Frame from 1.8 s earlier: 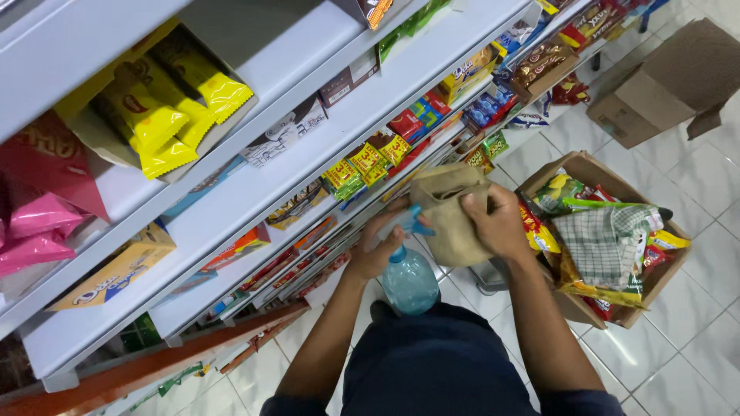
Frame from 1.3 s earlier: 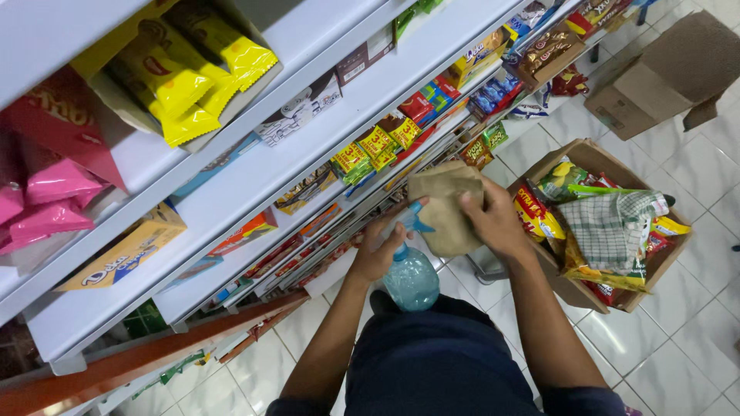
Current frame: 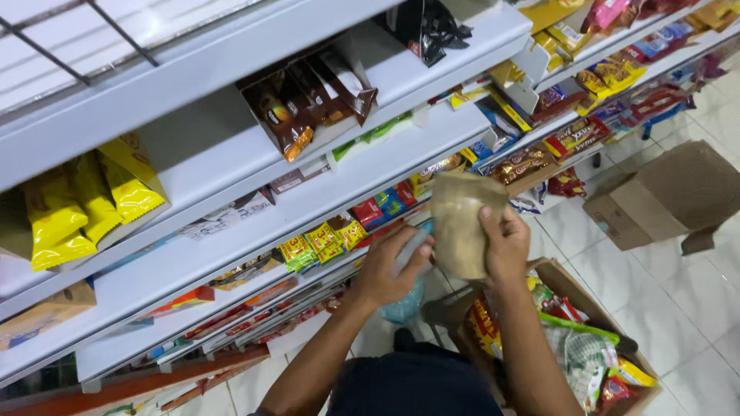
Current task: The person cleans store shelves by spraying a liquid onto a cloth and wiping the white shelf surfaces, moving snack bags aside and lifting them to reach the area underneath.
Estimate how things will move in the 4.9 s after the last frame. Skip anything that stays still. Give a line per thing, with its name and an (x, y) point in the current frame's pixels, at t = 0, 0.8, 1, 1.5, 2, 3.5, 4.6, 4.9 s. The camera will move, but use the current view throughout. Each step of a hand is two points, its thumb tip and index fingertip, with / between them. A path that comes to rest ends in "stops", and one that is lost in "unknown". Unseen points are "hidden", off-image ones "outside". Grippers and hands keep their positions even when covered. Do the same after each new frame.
blue spray bottle: (407, 283) (403, 213) (401, 214) (377, 225) (325, 250) outside outside outside
khaki cleaning cloth: (465, 224) (516, 78) (443, 106) (451, 104) (377, 138) (114, 271) outside (24, 362)
left hand: (428, 248)/(426, 243) (424, 195)/(408, 169) (422, 192)/(402, 169) (386, 187)/(389, 167) (323, 211)/(336, 178) outside/(14, 357) outside outside
right hand: (484, 208)/(479, 199) (490, 77)/(501, 79) (427, 125)/(437, 110) (430, 122)/(442, 125) (369, 155)/(368, 126) (138, 283)/(82, 278) outside (20, 351)/(16, 324)

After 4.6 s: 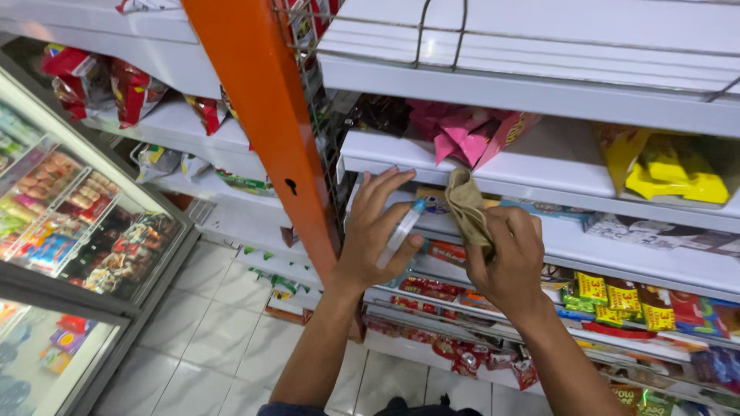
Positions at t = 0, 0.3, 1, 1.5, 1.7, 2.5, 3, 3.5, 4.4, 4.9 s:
blue spray bottle: (400, 248) (436, 248) (431, 263) (317, 242) (320, 231) (315, 229) (333, 232) (332, 250) (396, 262) (484, 269)
khaki cleaning cloth: (468, 211) (514, 234) (496, 259) (407, 242) (405, 208) (374, 165) (441, 204) (390, 197) (423, 195) (550, 221)
box of pink snack packs: (468, 133) (461, 120) (491, 120) stops
box of dark brown snack packs: (376, 114) (376, 114) (376, 114) (376, 114) (357, 87) (376, 86) (396, 125) stops
left hand: (424, 234)/(414, 208) (473, 235)/(455, 213) (455, 222)/(454, 199) (357, 168)/(345, 152) (357, 169)/(349, 148) (359, 193)/(345, 157) (369, 207)/(352, 168) (319, 228)/(330, 212) (404, 255)/(402, 236) (509, 264)/(493, 243)
right hand: (466, 230)/(471, 210) (532, 227)/(535, 210) (489, 228)/(497, 208) (351, 225)/(373, 123) (362, 206)/(370, 98) (372, 172)/(393, 114) (440, 210)/(459, 189) (397, 205)/(388, 177) (433, 204)/(431, 173) (550, 208)/(567, 211)

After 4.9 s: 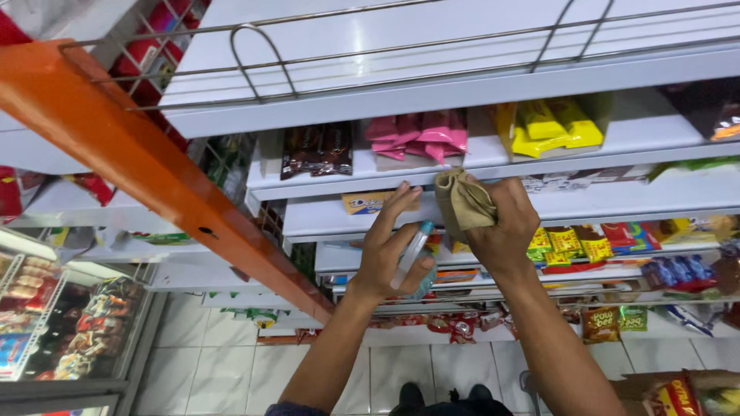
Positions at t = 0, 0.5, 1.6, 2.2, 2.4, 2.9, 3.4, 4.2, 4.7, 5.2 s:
blue spray bottle: (416, 266) (515, 263) (690, 253) outside outside outside (697, 274) (684, 272) (663, 280) (659, 286)
khaki cleaning cloth: (462, 202) (577, 196) outside outside outside outside outside outside outside outside
left hand: (434, 257)/(421, 237) (545, 249)/(527, 226) outside/(707, 227) outside outside outside outside/(710, 249) (719, 271)/(689, 249) (694, 269)/(670, 248) (694, 273)/(668, 251)
right hand: (460, 190)/(474, 190) (593, 181)/(608, 178) outside outside outside outside outside outside outside outside

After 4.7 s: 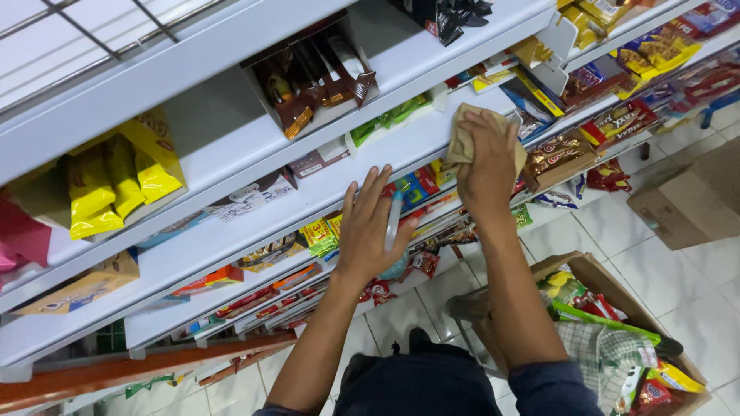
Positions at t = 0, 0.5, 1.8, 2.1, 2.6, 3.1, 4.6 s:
blue spray bottle: (393, 243) (394, 249) (374, 251) (328, 269) (225, 343) outside outside
khaki cleaning cloth: (476, 136) (491, 131) (438, 158) (351, 202) (229, 267) (94, 331) (22, 364)
left hand: (413, 220)/(393, 206) (416, 224)/(394, 208) (395, 240)/(375, 224) (346, 256)/(329, 239) (234, 312)/(215, 300) (52, 392)/(41, 382) outside/(4, 396)
right hand: (470, 162)/(458, 127) (489, 147)/(485, 117) (436, 176)/(416, 150) (345, 217)/(317, 198) (235, 282)/(189, 271) (104, 344)/(46, 343) (57, 369)/outside

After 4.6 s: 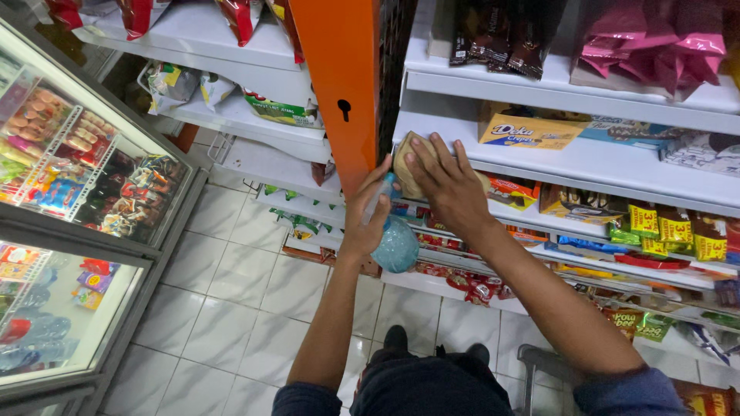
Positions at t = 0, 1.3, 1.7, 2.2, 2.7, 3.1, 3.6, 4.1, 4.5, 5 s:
blue spray bottle: (392, 235) (399, 228) (475, 232) (566, 261) (643, 278) (686, 283) (727, 293) outside outside outside
khaki cleaning cloth: (425, 165) (471, 186) (536, 199) (620, 223) (709, 238) outside outside outside outside outside
left hand: (387, 195)/(397, 177) (419, 217)/(409, 198) (499, 229)/(490, 213) (595, 260)/(587, 238) (677, 283)/(675, 255) (722, 285)/(711, 261) outside outside outside outside
right hand: (430, 187)/(409, 153) (478, 207)/(464, 175) (544, 227)/(537, 193) (612, 246)/(626, 216) (696, 248)/(734, 228) outside outside outside outside outside

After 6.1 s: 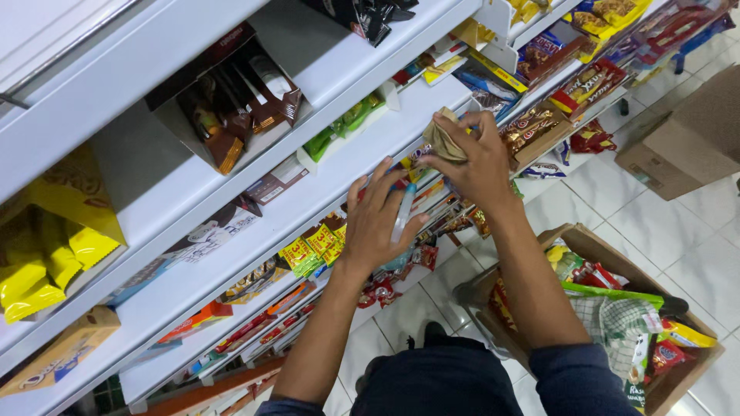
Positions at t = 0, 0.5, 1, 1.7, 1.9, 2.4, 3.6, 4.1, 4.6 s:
blue spray bottle: (400, 228) (401, 229) (403, 226) (412, 261) (408, 258) (403, 261) (395, 270) (370, 276) (350, 290)
khaki cleaning cloth: (446, 136) (429, 147) (464, 124) (471, 194) (449, 182) (449, 175) (421, 210) (400, 234) (393, 240)
left hand: (426, 217)/(406, 192) (427, 220)/(407, 199) (428, 215)/(409, 198) (431, 241)/(419, 220) (424, 243)/(415, 224) (417, 247)/(403, 233) (411, 252)/(402, 233) (378, 255)/(373, 239) (355, 261)/(357, 250)
right hand: (428, 156)/(438, 116) (434, 157)/(425, 129) (461, 136)/(464, 106) (476, 180)/(484, 175) (444, 181)/(452, 174) (442, 179)/(445, 171) (422, 212)/(422, 196) (402, 226)/(403, 218) (392, 235)/(393, 223)

